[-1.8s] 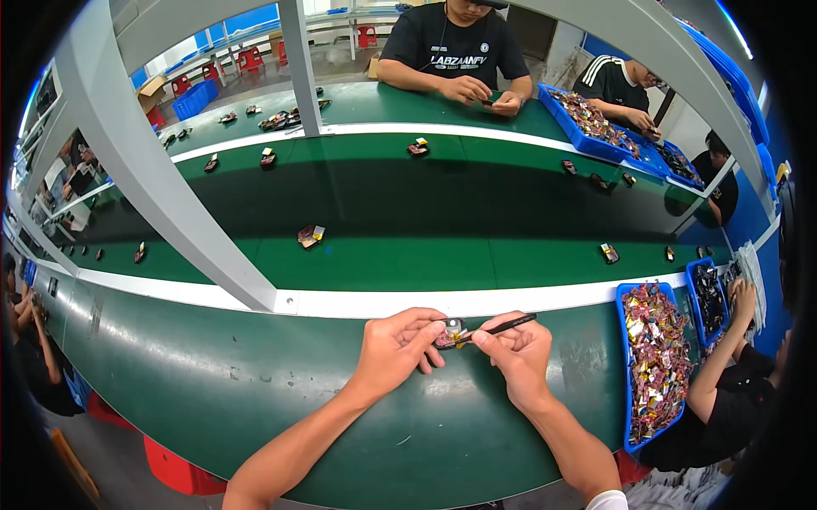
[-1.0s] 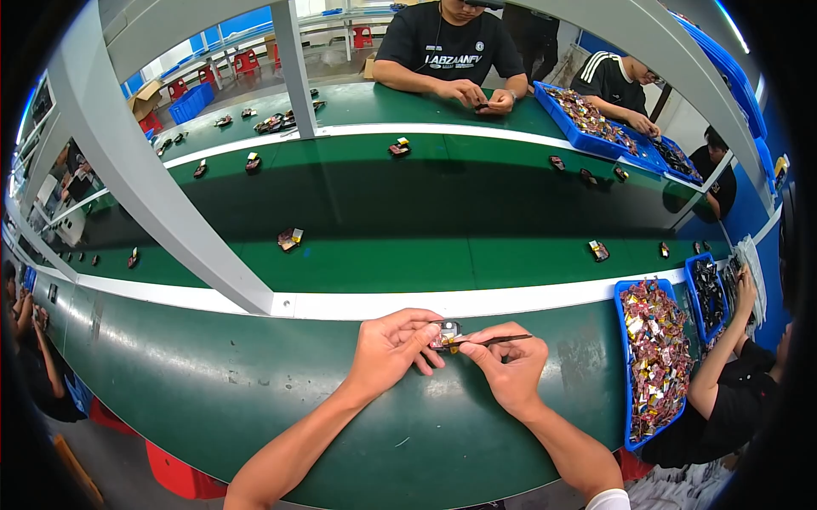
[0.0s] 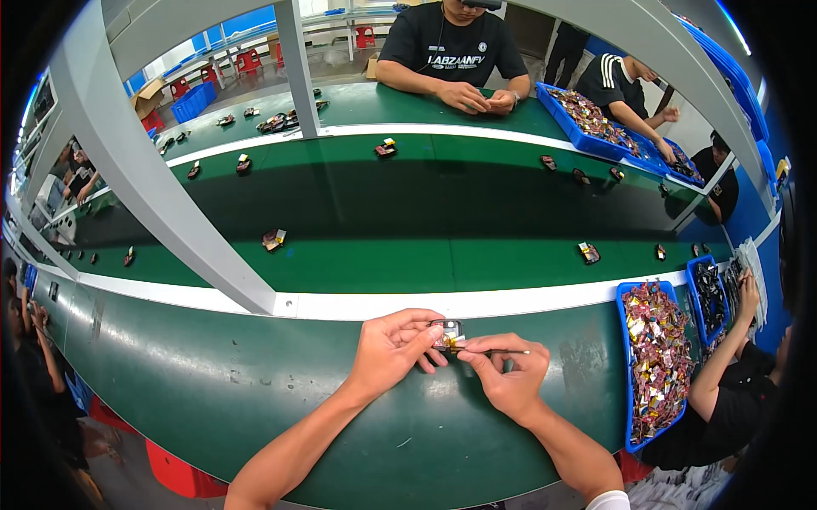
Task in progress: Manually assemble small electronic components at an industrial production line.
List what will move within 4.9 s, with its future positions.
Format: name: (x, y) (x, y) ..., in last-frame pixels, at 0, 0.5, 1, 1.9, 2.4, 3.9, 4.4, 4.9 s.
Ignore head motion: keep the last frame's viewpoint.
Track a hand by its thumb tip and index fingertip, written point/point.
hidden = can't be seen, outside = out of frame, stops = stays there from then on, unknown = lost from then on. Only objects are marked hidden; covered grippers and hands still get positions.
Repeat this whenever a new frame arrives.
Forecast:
black tweezers: (493, 351) (483, 367) (478, 364) (461, 356) (451, 354) (456, 350) (484, 329) (488, 335)
small black electronic module: (447, 335) (444, 339) (439, 336) (294, 248) stops
small black electronic module: (588, 252) (588, 252) (588, 252) (588, 252) (572, 252) (546, 253) (442, 322) (442, 335)
left hand: (438, 331)/(444, 320) (441, 336)/(443, 324) (434, 330)/(435, 320) (504, 221)/(505, 220) (557, 261)/(529, 264) (521, 246)/(509, 251) (422, 310)/(422, 310) (435, 326)/(436, 321)
right hand: (465, 349)/(473, 345) (461, 359)/(461, 361) (454, 357)/(457, 359) (444, 351)/(453, 349) (444, 352)/(453, 346) (440, 349)/(448, 342) (462, 337)/(469, 330) (467, 339)/(475, 332)

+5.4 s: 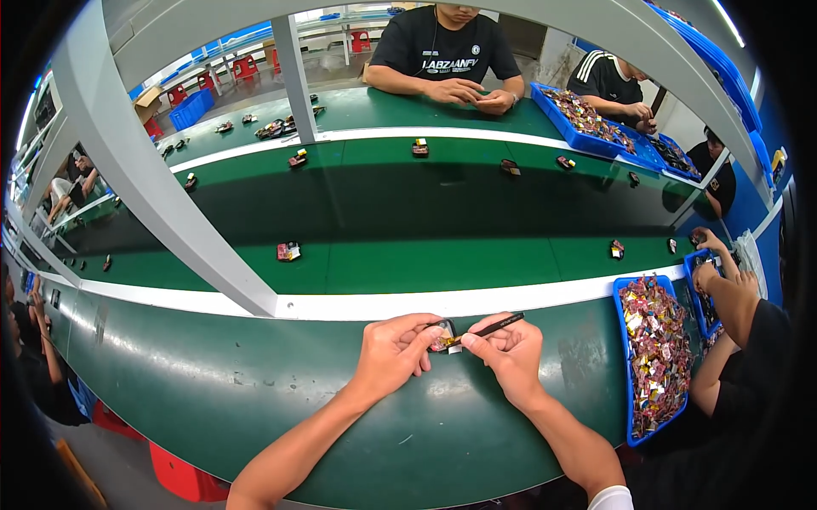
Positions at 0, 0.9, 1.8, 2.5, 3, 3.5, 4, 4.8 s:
black tweezers: (489, 329) (487, 344) (486, 346) (481, 364) (477, 369) (468, 369) (456, 350) (443, 344)
small black electronic module: (444, 337) (445, 345) (442, 340) (441, 341) (439, 342) (430, 338) (339, 246) (300, 252)
small black electronic module: (617, 249) (617, 249) (617, 249) (617, 249) (617, 249) (617, 249) (617, 249) (539, 254)
left hand: (437, 329)/(441, 321) (434, 334)/(443, 323) (434, 333)/(441, 321) (433, 333)/(441, 326) (439, 340)/(442, 329) (429, 337)/(434, 325) (342, 238)/(332, 238) (547, 247)/(550, 238)
right hand: (467, 337)/(474, 331) (459, 347)/(465, 342) (457, 349)/(465, 343) (454, 355)/(455, 359) (453, 359)/(452, 361) (447, 359)/(449, 358) (446, 344)/(455, 342) (438, 344)/(447, 339)

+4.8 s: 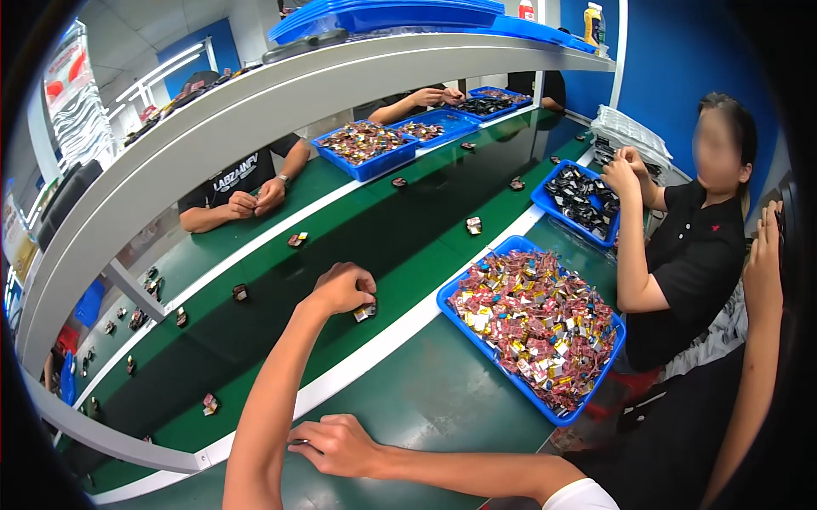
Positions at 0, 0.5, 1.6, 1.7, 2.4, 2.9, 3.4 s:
black tweezers: (300, 442) (306, 444) (331, 408) (332, 407) stops
small black electronic module: (365, 309) (344, 332) (221, 447) (221, 446) (226, 444) (227, 444) (236, 448)
left hand: (368, 298)/(368, 287) (344, 316)/(340, 312) (293, 417)/(293, 410) (294, 416)/(294, 410) (298, 418)/(296, 409) (299, 419)/(297, 408) (299, 419)/(303, 405)
right hand: (298, 444)/(299, 438) (295, 446)/(295, 439) (320, 418)/(322, 411) (321, 417)/(323, 409) (319, 410)/(326, 402) (324, 411)/(327, 403) (322, 416)/(324, 406)

